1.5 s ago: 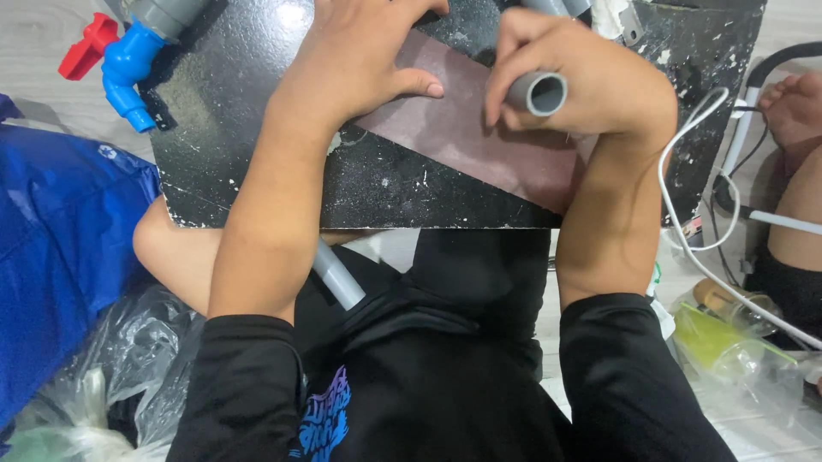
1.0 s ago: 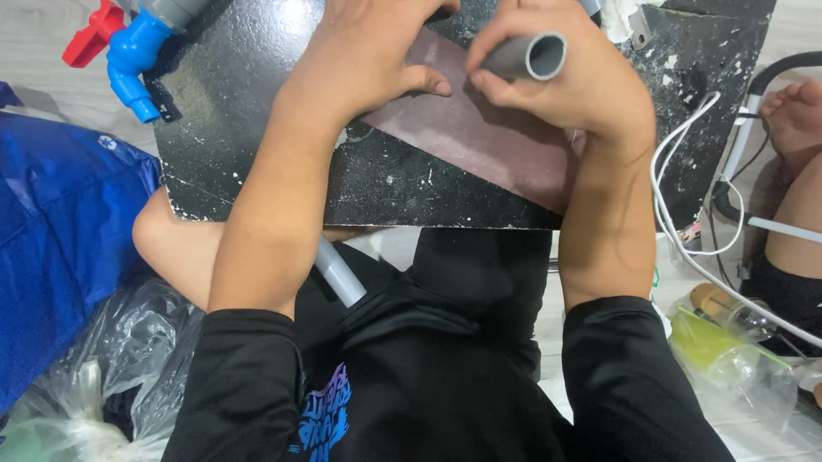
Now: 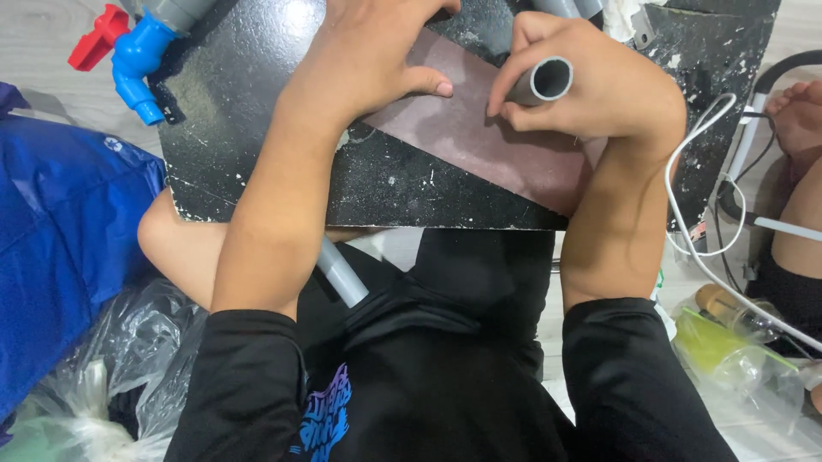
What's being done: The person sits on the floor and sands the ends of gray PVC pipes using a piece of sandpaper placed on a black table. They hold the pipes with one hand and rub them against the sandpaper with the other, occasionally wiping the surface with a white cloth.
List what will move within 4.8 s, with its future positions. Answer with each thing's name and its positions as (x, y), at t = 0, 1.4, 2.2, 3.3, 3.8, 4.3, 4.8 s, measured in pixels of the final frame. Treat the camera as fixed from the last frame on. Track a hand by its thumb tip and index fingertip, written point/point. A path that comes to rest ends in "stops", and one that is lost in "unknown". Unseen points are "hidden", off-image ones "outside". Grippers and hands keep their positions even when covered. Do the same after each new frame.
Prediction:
short gray PVC pipe: (542, 81) (534, 102) (527, 80) (535, 95) (518, 83) (520, 94) (524, 98)
right hand: (508, 123)/(494, 109) (499, 135)/(479, 117) (478, 125)/(459, 100) (498, 138)/(477, 124) (480, 121)/(457, 102) (493, 133)/(471, 129) (479, 134)/(461, 126)

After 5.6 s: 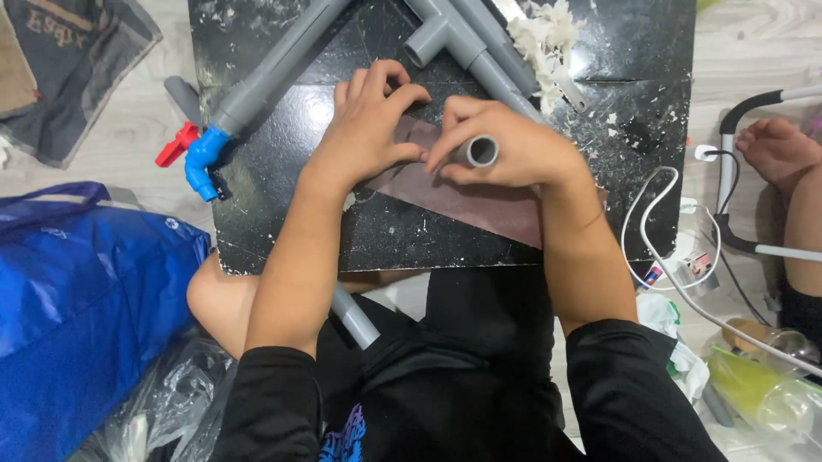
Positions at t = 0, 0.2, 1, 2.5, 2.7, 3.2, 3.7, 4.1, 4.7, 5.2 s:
short gray PVC pipe: (477, 153) (481, 145) (495, 151) (506, 148) (486, 148) (494, 148) (489, 152) (478, 162) (499, 154) (481, 154)
right hand: (454, 181)/(433, 169) (471, 179)/(452, 175) (479, 183)/(457, 175) (483, 180)/(471, 174) (469, 179)/(459, 175) (477, 185)/(461, 177) (458, 191)/(439, 177) (461, 187)/(437, 181) (474, 187)/(453, 177) (456, 185)/(435, 173)

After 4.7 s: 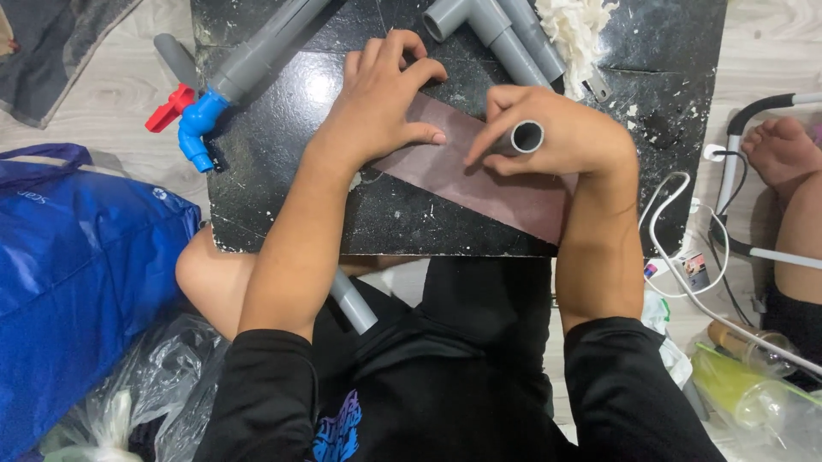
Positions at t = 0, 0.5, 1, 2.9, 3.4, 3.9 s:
short gray PVC pipe: (520, 139) (502, 138) (515, 141) (445, 142) (463, 129) (447, 146)
right hand: (490, 173)/(470, 161) (472, 169)/(451, 155) (491, 175)/(470, 164) (438, 169)/(426, 142) (452, 159)/(441, 129) (446, 167)/(426, 149)

